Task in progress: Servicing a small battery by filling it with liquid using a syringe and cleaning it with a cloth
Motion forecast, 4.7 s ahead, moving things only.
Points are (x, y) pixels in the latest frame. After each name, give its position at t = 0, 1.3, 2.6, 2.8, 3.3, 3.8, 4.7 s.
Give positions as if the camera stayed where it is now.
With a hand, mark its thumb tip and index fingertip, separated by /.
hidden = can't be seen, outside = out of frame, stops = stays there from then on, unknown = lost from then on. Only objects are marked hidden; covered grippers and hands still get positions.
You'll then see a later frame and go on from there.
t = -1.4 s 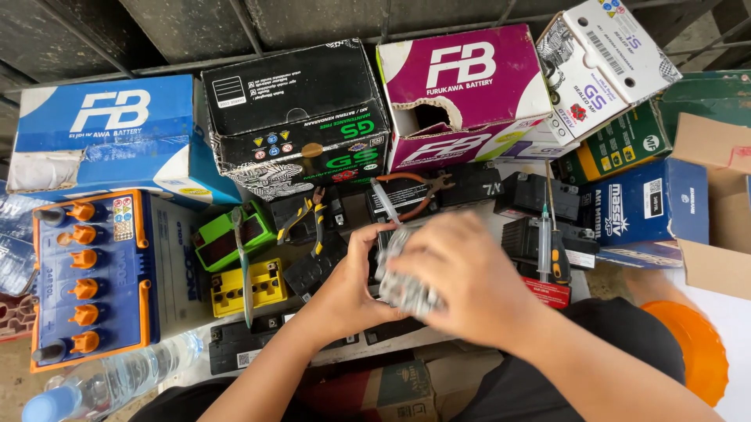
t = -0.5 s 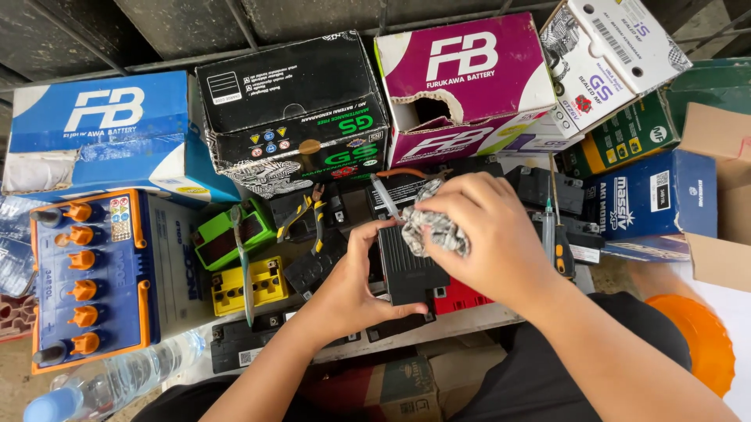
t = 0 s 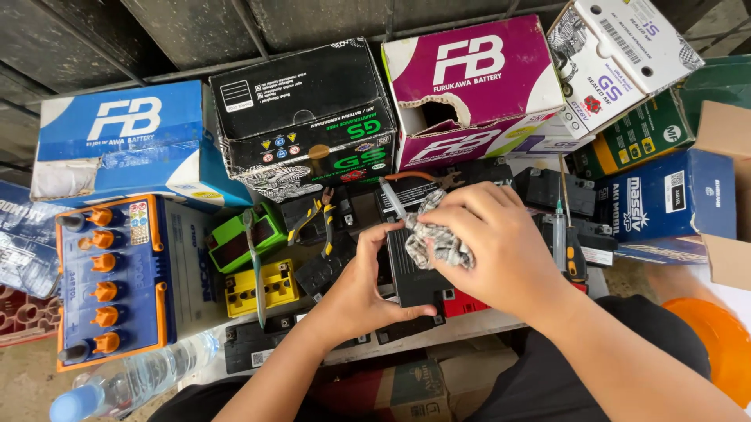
small black battery: (420, 272) (421, 273) (420, 273) (428, 270) (370, 260) (384, 280) (379, 292)
gray patterned cloth: (437, 240) (428, 244) (412, 261) (468, 196) (399, 329) (399, 339) (408, 285)
left hand: (429, 318)/(399, 226) (430, 314)/(399, 232) (432, 315)/(404, 230) (435, 316)/(406, 227) (324, 234)/(374, 235) (347, 242)/(395, 257) (347, 247)/(392, 265)
right hand: (435, 252)/(424, 220) (421, 254)/(414, 231) (418, 274)/(401, 241) (453, 205)/(458, 174) (390, 343)/(376, 320) (389, 357)/(378, 327) (403, 292)/(395, 265)

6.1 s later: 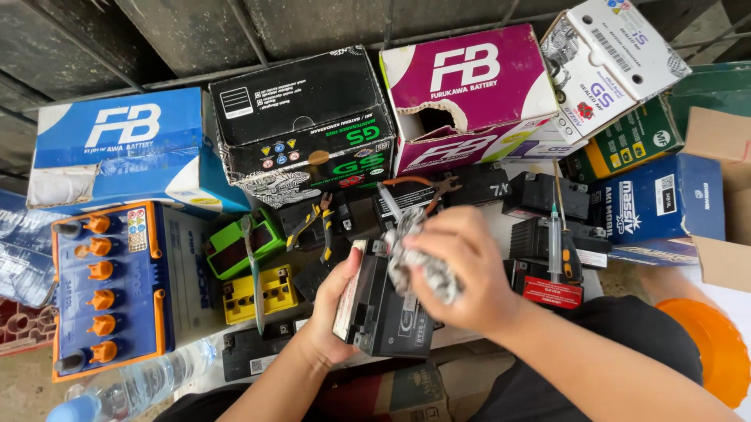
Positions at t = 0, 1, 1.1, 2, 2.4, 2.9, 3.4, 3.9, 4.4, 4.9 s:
small black battery: (387, 301) (386, 290) (381, 283) (373, 284) (356, 278) (349, 265) (366, 282) (364, 276) (369, 264) (370, 262)
gray patterned cloth: (420, 260) (421, 256) (403, 314) (421, 245) (400, 332) (386, 331) (394, 339) (399, 293) (392, 308) (383, 316)
left hand: (352, 253)/(394, 268) (350, 254)/(390, 262) (351, 252)/(394, 264) (348, 255)/(365, 228) (314, 242)/(359, 253) (298, 232)/(351, 230) (326, 243)/(378, 251) (332, 242)/(381, 245) (335, 246)/(383, 253) (319, 242)/(372, 246)
right hand: (411, 255)/(412, 239) (412, 258)/(410, 233) (390, 323)/(386, 297) (413, 253)/(402, 224) (387, 339)/(379, 317) (378, 339)/(368, 321) (388, 346)/(378, 328) (394, 301)/(385, 275) (376, 314)/(371, 302) (368, 325)/(358, 318)

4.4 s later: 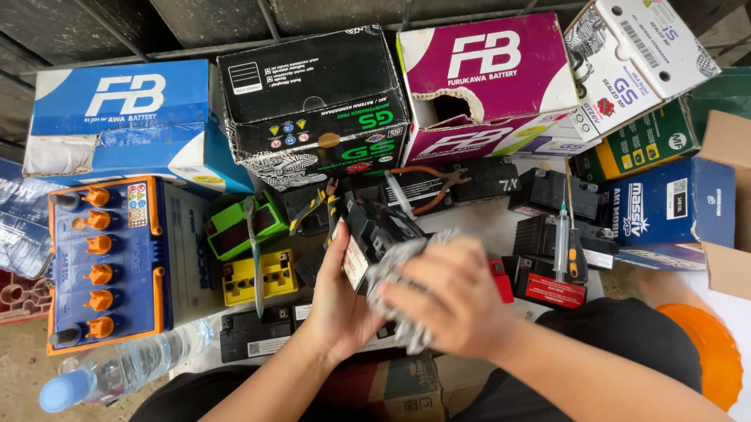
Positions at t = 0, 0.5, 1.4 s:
left hand: (344, 226)/(393, 236) (328, 221)/(382, 228) (348, 232)/(405, 239)
right hand: (385, 296)/(380, 283) (375, 307)/(366, 300) (385, 302)/(376, 287)

